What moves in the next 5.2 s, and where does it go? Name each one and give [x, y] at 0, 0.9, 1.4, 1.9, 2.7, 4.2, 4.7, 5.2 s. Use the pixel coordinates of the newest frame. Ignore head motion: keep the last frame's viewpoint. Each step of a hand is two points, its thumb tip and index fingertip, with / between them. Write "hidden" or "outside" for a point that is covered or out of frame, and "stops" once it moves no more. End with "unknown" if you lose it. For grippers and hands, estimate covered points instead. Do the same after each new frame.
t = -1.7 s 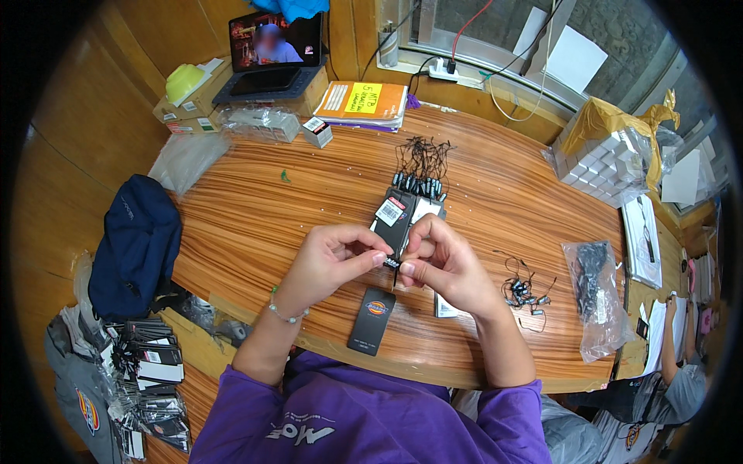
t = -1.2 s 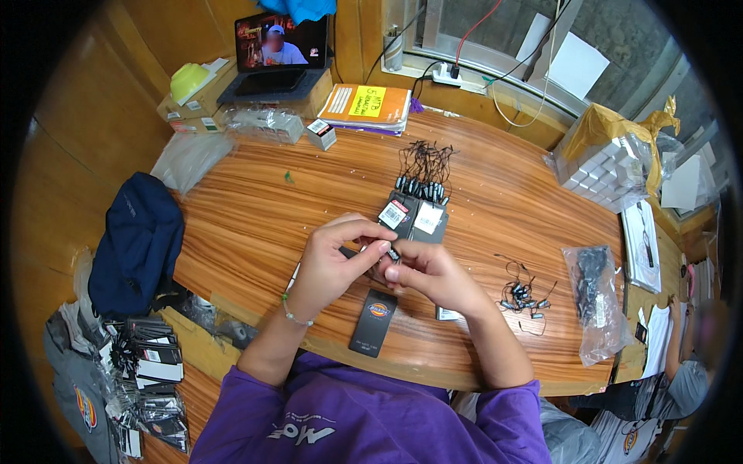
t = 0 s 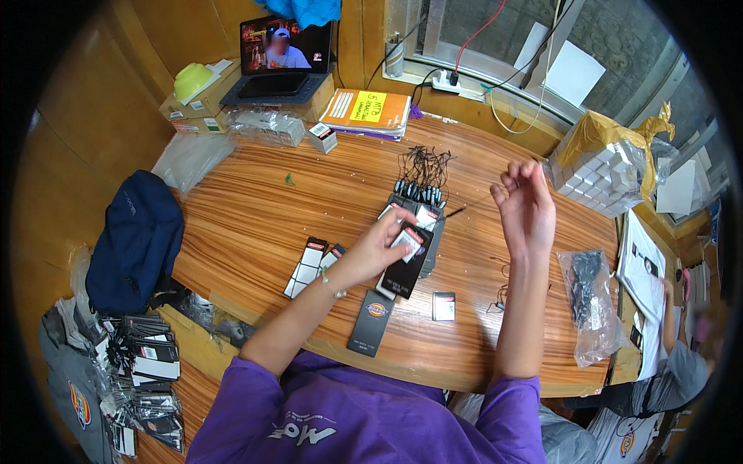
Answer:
black hang tag set with barcode label and cord: [405, 261] [421, 238] [416, 227] stops
black Dickies hang tag: [370, 322] [370, 322] [370, 322] [371, 320] [372, 316] [392, 338] [389, 337] [412, 265]
small white barcode tag: [443, 306] [443, 306] [443, 306] [441, 305] [422, 313] [397, 324] [393, 325] [411, 259]
black cord with plastic seal: hidden hidden hidden hidden hidden [538, 312] [544, 301] [519, 262]
left hand: [414, 247]/[415, 225] [361, 261]/[353, 225] [371, 330]/[380, 285] [369, 323]/[373, 286] [367, 308]/[367, 294] [387, 321]/[394, 313] [386, 322]/[394, 313] [406, 259]/[405, 245]
right hand: [538, 165]/[525, 176] [441, 139]/[435, 146] [452, 269]/[453, 251] [449, 308]/[461, 296] [430, 311]/[437, 302] [551, 293]/[554, 299] [577, 284]/[578, 283] [534, 240]/[532, 236]

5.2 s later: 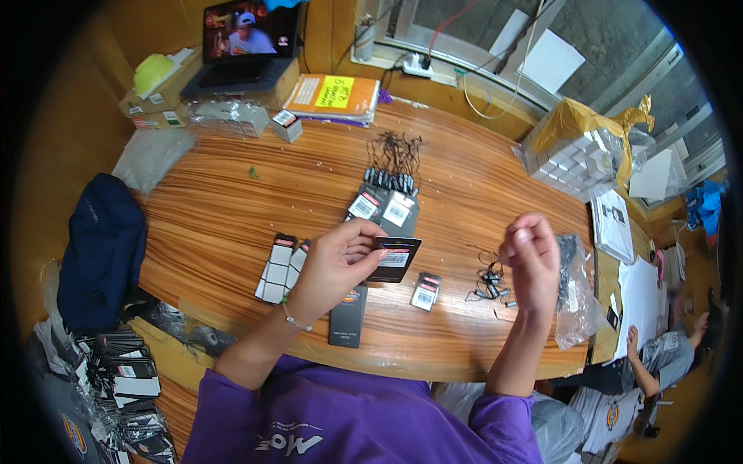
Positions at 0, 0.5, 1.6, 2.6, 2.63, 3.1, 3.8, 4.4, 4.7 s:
black Dickies hang tag: [392, 261] [383, 254] [394, 254] [396, 264] [396, 261] [410, 239] [410, 274] [407, 294] [406, 303]
black cord with plastic seal: [503, 254] hidden [410, 241] [430, 244] [431, 240] [431, 242] [433, 261] [388, 266] [396, 256]
long white label tag with red and black top: [276, 268] [276, 268] [276, 268] [276, 268] [276, 268] [271, 270] [258, 252] [355, 282] [370, 289]
left hand: [384, 254]/[383, 238] [379, 243]/[376, 229] [382, 254]/[385, 244] [382, 267]/[394, 252] [382, 269]/[392, 248] [284, 267]/[281, 233] [263, 237]/[263, 225] [358, 266]/[352, 256] [378, 269]/[375, 261]
right hand: [518, 232]/[517, 228] [401, 246]/[407, 241] [398, 248]/[409, 231] [474, 202]/[465, 208] [481, 203]/[471, 209] [461, 248]/[454, 220] [447, 259]/[450, 259] [394, 272]/[403, 269] [402, 264]/[411, 264]

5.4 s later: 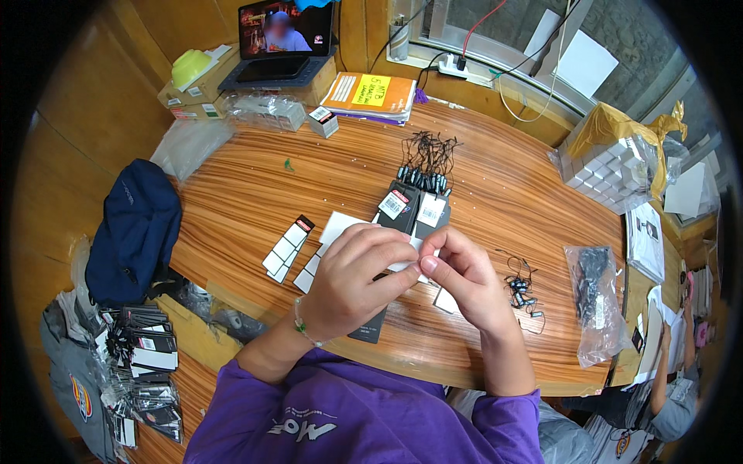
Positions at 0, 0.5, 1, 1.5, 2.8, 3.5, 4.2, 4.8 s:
black Dickies hang tag: [424, 285] [425, 273] [422, 264] [405, 263] [393, 264] [405, 267] [393, 275] [392, 218]
small white barcode tag: hidden [428, 267] [423, 260] hidden [394, 264] [407, 265] [395, 272] [397, 200]
black cord with plastic seal: [437, 246] [452, 241] [450, 256] [410, 252] [424, 240] [436, 243] [456, 246] [425, 169]
long white label tag with red and black top: [346, 232] [400, 261] [399, 242] hidden hidden hidden hidden hidden
left hand: [407, 278]/[414, 269] [390, 266]/[393, 256] [396, 259]/[393, 245] [395, 260]/[394, 251] [418, 294]/[416, 229] [435, 288]/[422, 223] [413, 297]/[416, 265] [399, 193]/[401, 181]
right hand: [425, 262]/[423, 258] [517, 219]/[510, 217] [468, 253]/[471, 242] [423, 260]/[427, 251] [422, 246]/[422, 240] [447, 241]/[434, 237] [555, 206]/[536, 215] [483, 114]/[472, 120]

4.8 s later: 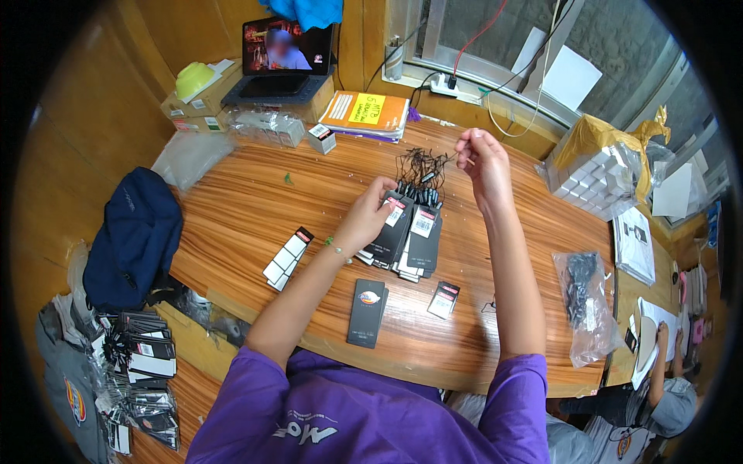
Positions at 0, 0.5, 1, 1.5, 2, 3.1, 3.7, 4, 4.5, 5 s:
left hand: [396, 206]/[398, 195] [396, 234]/[395, 200] [392, 235]/[392, 200] [388, 237]/[377, 200] [395, 230]/[381, 198] [406, 224]/[404, 213] [405, 225]/[402, 213] [397, 216]/[404, 205] [402, 218]/[399, 199] [398, 221]/[400, 201]
right hand: [474, 132]/[463, 138] [429, 141]/[424, 146] [440, 149]/[433, 149] [459, 247]/[462, 233] [416, 237]/[427, 219] [426, 225]/[423, 224] [424, 229]/[420, 225] [433, 225]/[426, 221] [435, 227]/[434, 216] [443, 230]/[442, 216]

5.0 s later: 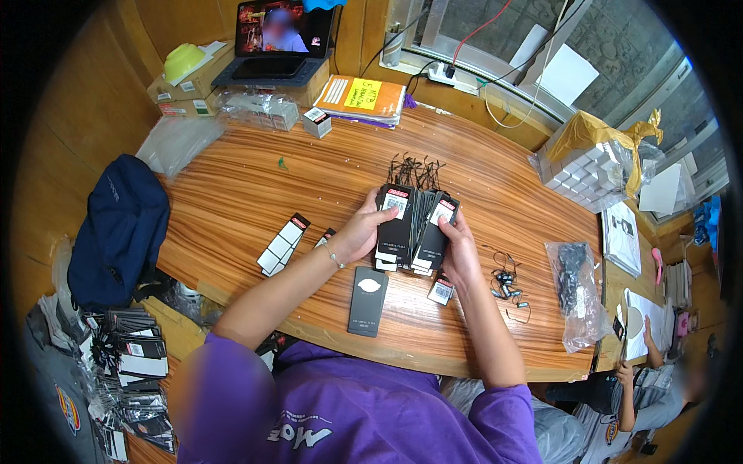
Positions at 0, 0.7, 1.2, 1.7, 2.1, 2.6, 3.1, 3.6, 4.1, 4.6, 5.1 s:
stack of strung black hang tags: [413, 229] [419, 229] [419, 229] [418, 229] [417, 228] [421, 235] [422, 224] [431, 225] [427, 228] [435, 215] [480, 201]
left hand: [397, 207]/[397, 187] [395, 204]/[405, 191] [392, 203]/[405, 190] [384, 202]/[403, 191] [373, 195]/[397, 194] [390, 209]/[405, 199] [383, 197]/[399, 187] [415, 212]/[406, 197] [405, 186]/[415, 199] [408, 181]/[419, 190] [394, 173]/[387, 167]
right hand: [441, 217]/[440, 202] [458, 216]/[446, 205] [456, 220]/[446, 206] [467, 221]/[455, 204] [467, 223]/[453, 208] [458, 222]/[451, 208] [475, 217]/[460, 209] [446, 200]/[441, 189] [425, 205]/[425, 192] [423, 197]/[425, 190] [464, 210]/[451, 176]

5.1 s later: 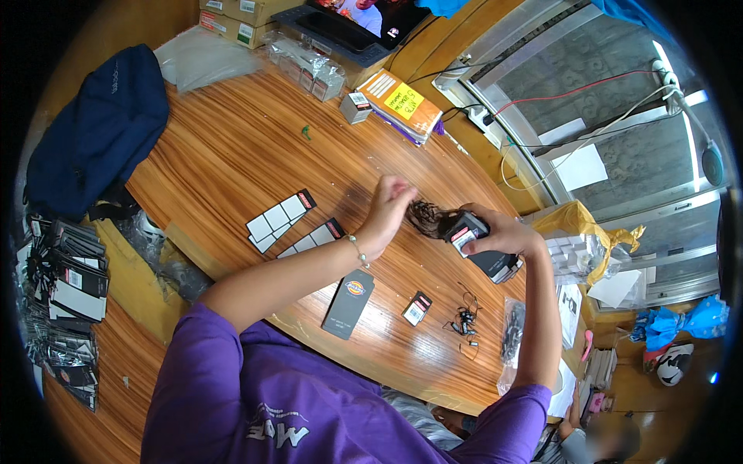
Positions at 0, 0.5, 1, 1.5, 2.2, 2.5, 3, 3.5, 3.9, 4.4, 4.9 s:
stack of strung black hang tags: [481, 246] [475, 230] [475, 229] [477, 231] [505, 263] [512, 274] [500, 283] [504, 288] [504, 292] [500, 299] [499, 300]
left hand: [420, 192]/[411, 183] [452, 232]/[449, 221] [456, 263]/[480, 173] [440, 243]/[457, 216] [463, 229]/[458, 238] [439, 205]/[426, 218] [484, 240]/[487, 242] [496, 252]/[499, 254] [490, 263]/[496, 263] [486, 270]/[491, 273] [483, 256]/[486, 253]
right hand: [467, 249]/[461, 214] [488, 254]/[476, 206] [487, 255]/[474, 201] [485, 255]/[477, 203] [512, 293]/[512, 236] [518, 306]/[521, 248] [508, 316]/[506, 254] [505, 318]/[506, 258] [507, 323]/[508, 262] [502, 328]/[501, 268] [500, 330]/[497, 269]

